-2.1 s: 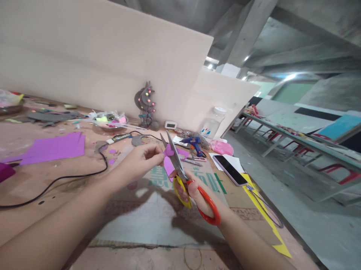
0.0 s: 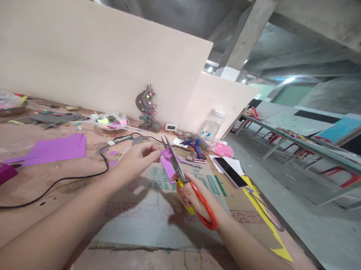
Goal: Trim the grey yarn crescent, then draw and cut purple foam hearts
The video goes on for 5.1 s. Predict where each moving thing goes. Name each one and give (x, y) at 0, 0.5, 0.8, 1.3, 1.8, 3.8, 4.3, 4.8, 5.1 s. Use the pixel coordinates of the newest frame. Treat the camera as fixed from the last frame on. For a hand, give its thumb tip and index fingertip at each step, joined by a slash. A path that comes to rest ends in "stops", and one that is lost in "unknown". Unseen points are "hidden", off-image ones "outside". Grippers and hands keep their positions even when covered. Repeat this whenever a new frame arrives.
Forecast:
right hand: (183, 185)/(173, 183) (190, 190)/(173, 185) (188, 189)/(173, 184) (186, 189)/(172, 183) (184, 189)/(172, 185) (186, 187)/(172, 181) (186, 187)/(172, 182) (183, 188)/(173, 183) (183, 189)/(173, 184)

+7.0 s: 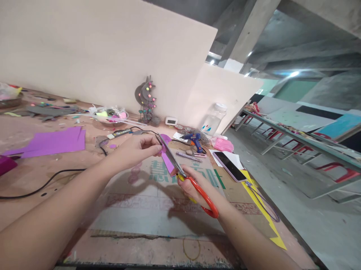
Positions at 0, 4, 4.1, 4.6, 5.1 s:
scissors with red and yellow handles: (185, 177) (194, 168) stops
curled purple foam offcut: (165, 140) (156, 160) (156, 160) hidden hidden
small purple foam heart: (162, 149) (153, 144) stops
left hand: (163, 148)/(158, 153) (154, 148)/(151, 144) (153, 148)/(151, 143) (153, 145)/(151, 141) (142, 139)/(143, 137)

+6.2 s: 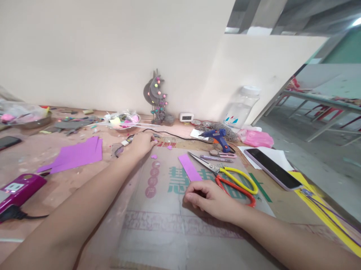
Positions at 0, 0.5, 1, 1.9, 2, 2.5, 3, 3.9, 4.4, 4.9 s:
grey yarn crescent: (153, 138) (153, 137) (153, 136) (154, 135) (154, 135) (153, 136) (151, 136) (146, 138) stops
blue glue gun: (217, 136) (217, 136) (217, 136) (217, 136) (217, 136) (217, 136) (217, 136) (216, 132) (198, 126) (189, 119)
left hand: (156, 142)/(154, 137) (155, 142)/(153, 138) (155, 141)/(152, 136) (156, 141)/(153, 137) (156, 141)/(153, 137) (155, 141)/(152, 137) (162, 148)/(161, 147) (165, 155)/(164, 154) stops
right hand: (185, 195)/(188, 204) (185, 197)/(188, 206) (184, 198)/(186, 206) (183, 200)/(187, 205) (183, 201)/(187, 206) (184, 201)/(187, 205) (183, 200)/(186, 207) (218, 141)/(220, 141) (196, 133)/(197, 131) (187, 129)/(187, 126)

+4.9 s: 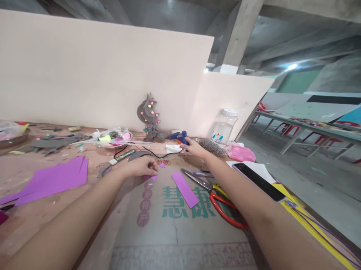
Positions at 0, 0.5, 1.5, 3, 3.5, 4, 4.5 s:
purple foam strip: (184, 189) (184, 189) (184, 189) (188, 186) (188, 169) (191, 166) (197, 170)
blue glue gun: (180, 137) (184, 144) (190, 148) stops
left hand: (157, 173)/(157, 171) (158, 174)/(157, 171) (148, 174)/(146, 171) (183, 186)/(185, 180) (180, 171)/(180, 164) (182, 169)/(178, 170) (185, 174)/(181, 177)
right hand: (178, 146)/(178, 143) (185, 151)/(186, 147) (196, 173)/(191, 172) (194, 171)/(191, 172) (198, 166)/(199, 173) (206, 158)/(204, 171) (197, 170)/(195, 175)

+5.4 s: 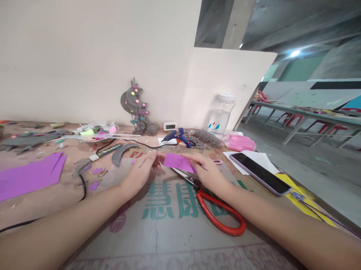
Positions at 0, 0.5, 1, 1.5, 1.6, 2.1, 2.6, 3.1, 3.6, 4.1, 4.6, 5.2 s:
scissors with red and yellow handles: (204, 193) (204, 193) (205, 189) (204, 183) (205, 180) stops
purple foam strip: (180, 163) (179, 165) (176, 150) (167, 140) (166, 138) (178, 146) (176, 145) (178, 146) (178, 148) hidden hidden hidden
left hand: (156, 150)/(163, 162) (169, 160)/(163, 167) (165, 153)/(161, 163) unknown
right hand: (192, 161)/(177, 157) (192, 161)/(177, 157) (217, 204)/(202, 188) (210, 197)/(197, 180) (206, 194)/(199, 177) (201, 192)/(198, 179) (206, 182)/(201, 179) (202, 181)/(199, 177) (202, 181)/(198, 174) (202, 183)/(198, 173) (204, 184)/(198, 179) (206, 187)/(197, 180)

